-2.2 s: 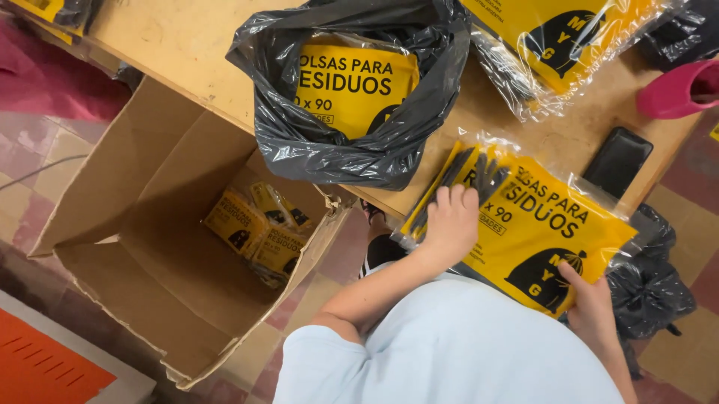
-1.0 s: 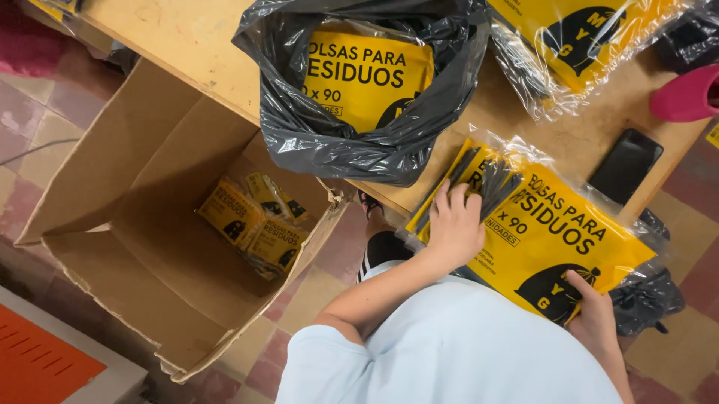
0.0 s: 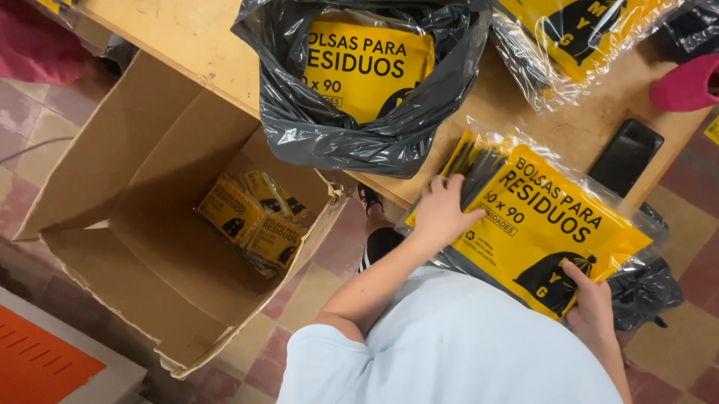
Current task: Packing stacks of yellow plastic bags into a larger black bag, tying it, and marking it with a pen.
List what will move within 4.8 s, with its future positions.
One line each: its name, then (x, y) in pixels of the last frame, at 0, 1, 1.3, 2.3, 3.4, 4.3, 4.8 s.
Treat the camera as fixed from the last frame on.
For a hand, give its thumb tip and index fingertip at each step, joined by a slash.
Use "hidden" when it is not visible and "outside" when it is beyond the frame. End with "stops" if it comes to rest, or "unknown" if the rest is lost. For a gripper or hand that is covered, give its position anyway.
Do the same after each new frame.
stack of yellow bag packs: (537, 227) (549, 242) (547, 236) (543, 231) (520, 212) (504, 245) (508, 259)
left hand: (483, 211)/(456, 177) (494, 229)/(480, 189) (481, 222)/(476, 186) (473, 216)/(464, 197) (483, 187)/(455, 144) (476, 249)/(439, 237) (475, 264)/(458, 233)
right hand: (568, 261)/(572, 249) (575, 262)/(574, 253) (572, 260)/(576, 246) (557, 262)/(561, 246) (515, 243)/(515, 247) (516, 216)/(553, 187) (524, 258)/(519, 240)

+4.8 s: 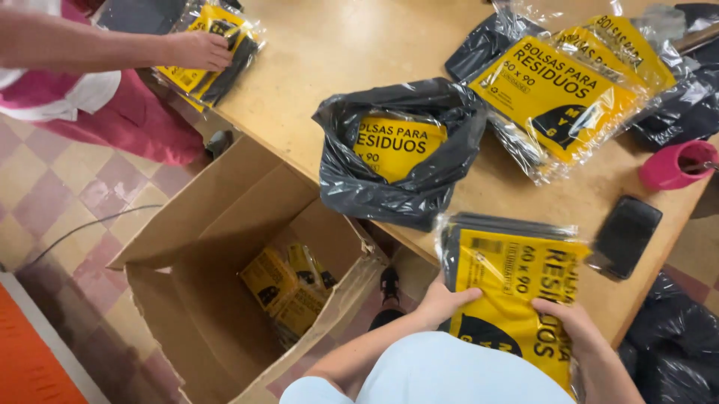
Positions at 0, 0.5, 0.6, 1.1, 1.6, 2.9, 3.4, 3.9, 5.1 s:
stack of yellow bag packs: (515, 297) (374, 146) (365, 156) (397, 180) (413, 180) (404, 176) (417, 174) (409, 184) (376, 165)
large black plastic bag: (399, 155) (399, 155) (399, 155) (399, 155) (385, 127) (376, 180) (370, 189) (373, 176) (396, 161)
left hand: (479, 288)/(467, 269) (363, 111)/(370, 104) (369, 121)/(377, 122) (405, 114)/(401, 126) (345, 191)/(351, 186) (453, 169)/(441, 169) (456, 178)/(442, 178) (455, 181)/(441, 181) (360, 140)/(351, 98)
right hand: (532, 302)/(529, 289) (405, 169)/(404, 164) (383, 178)/(379, 174) (405, 209)/(412, 208) (418, 196)/(413, 203) (435, 233)/(449, 204) (434, 177)/(443, 169) (443, 129)/(444, 119) (391, 227)/(373, 185)

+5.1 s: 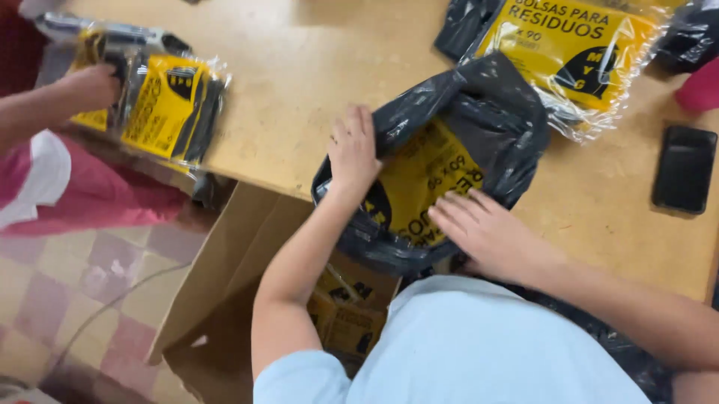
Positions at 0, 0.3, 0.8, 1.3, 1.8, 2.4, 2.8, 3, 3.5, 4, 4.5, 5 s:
stack of yellow bag packs: (427, 185) (423, 172) (489, 153) (510, 148) (470, 137) (506, 138) (499, 142) (493, 143) (502, 139) (527, 129) (568, 114) hidden
large black plastic bag: (433, 168) (441, 170) (496, 140) (513, 145) (523, 138) (525, 140) (540, 150) (523, 143) (508, 149) (513, 153) (546, 162) (521, 164)
left hand: (385, 157)/(365, 116) (350, 119)/(358, 121) (406, 125)/(418, 130) (437, 138)/(432, 155) (433, 131)/(424, 134) (421, 125)/(421, 113) (478, 141)/(461, 120) (475, 236)/(489, 168) (430, 180)/(407, 183) (320, 131)/(334, 141) (507, 207)/(527, 53) (493, 197)/(505, 126)
right hand: (466, 248)/(433, 210) (491, 205)/(479, 207) (560, 103)/(574, 124) (642, 119)/(606, 112) (469, 175)/(449, 122) (452, 154)/(445, 123) (465, 166)/(454, 137) (504, 196)/(506, 173) (608, 190)/(630, 176) (687, 134)/outside (638, 191)/(702, 60) (524, 172)/(510, 154)

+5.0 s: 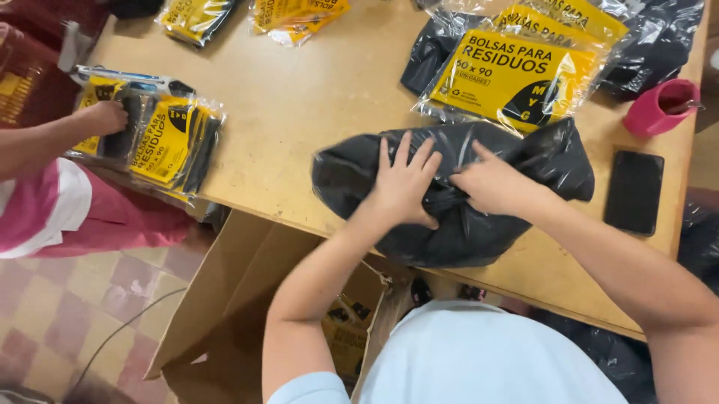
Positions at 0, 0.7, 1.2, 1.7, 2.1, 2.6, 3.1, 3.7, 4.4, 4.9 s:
large black plastic bag: (455, 193) (440, 191) (450, 185) (454, 183) (450, 184) (451, 182) (465, 180) (465, 181) (457, 170) (433, 171)
loose pile of yellow bag packs: (511, 76) (511, 76) (511, 76) (511, 76) (511, 76) (514, 75) (491, 78) (475, 75) (503, 74) (497, 62)
left hand: (431, 223)/(436, 160) (408, 192)/(420, 175) (441, 208)/(432, 154) (422, 198)/(420, 194) (436, 198)/(438, 163) (434, 191)/(436, 185) (445, 180)/(446, 179) (447, 180)/(447, 179) (431, 174)/(435, 177) (429, 181)/(426, 183)
right hand: (467, 199)/(455, 183) (446, 193)/(440, 184) (442, 196)/(442, 186) (441, 188)/(434, 169) (437, 183)/(445, 190) (545, 84)/(591, 79) (509, 88)/(525, 76) (505, 83)/(515, 78) (450, 127)/(436, 91) (457, 101)/(443, 81)

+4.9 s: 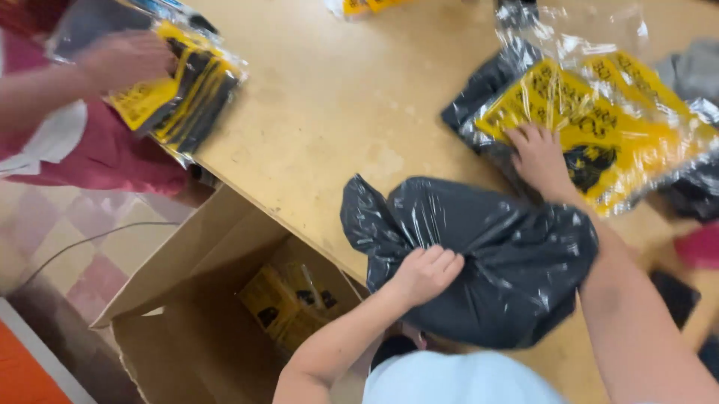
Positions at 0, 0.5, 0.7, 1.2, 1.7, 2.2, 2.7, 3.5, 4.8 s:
large black plastic bag: (472, 258) (476, 260) (476, 261) (471, 265) (465, 258) (469, 265) (467, 280) stops
red-capped marker pen: hidden (511, 182) (508, 176) (514, 193) (493, 178) stops
blue-handled screwdriver: hidden hidden hidden hidden hidden (600, 237) (512, 353) (518, 362) hidden
left hand: (462, 263)/(457, 261) (461, 262)/(455, 261) (461, 263)/(457, 260) (461, 268)/(459, 265) (462, 263)/(457, 261) (453, 264)/(457, 266) (451, 268)/(453, 276) (452, 269)/(459, 268) (452, 267)/(456, 264)
right hand: (512, 156)/(507, 130) (497, 192)/(515, 177) (499, 182)/(508, 168) (501, 175)/(490, 174) (496, 155)/(498, 152) (672, 187)/(643, 196) (534, 400)/(524, 358) (547, 385)/(548, 366) (511, 293)/(511, 276)

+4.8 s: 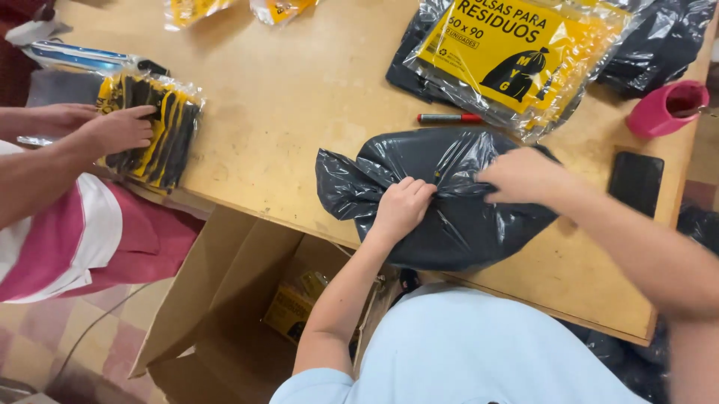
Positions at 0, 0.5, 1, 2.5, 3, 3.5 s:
large black plastic bag: (449, 199) (449, 197) (451, 199) hidden (393, 161) (396, 163)
left hand: (429, 195)/(432, 191) (432, 197)/(436, 191) (408, 199)/(405, 192) unknown
right hand: (487, 199)/(484, 185) (450, 202)/(449, 182) (467, 191)/(466, 184) unknown

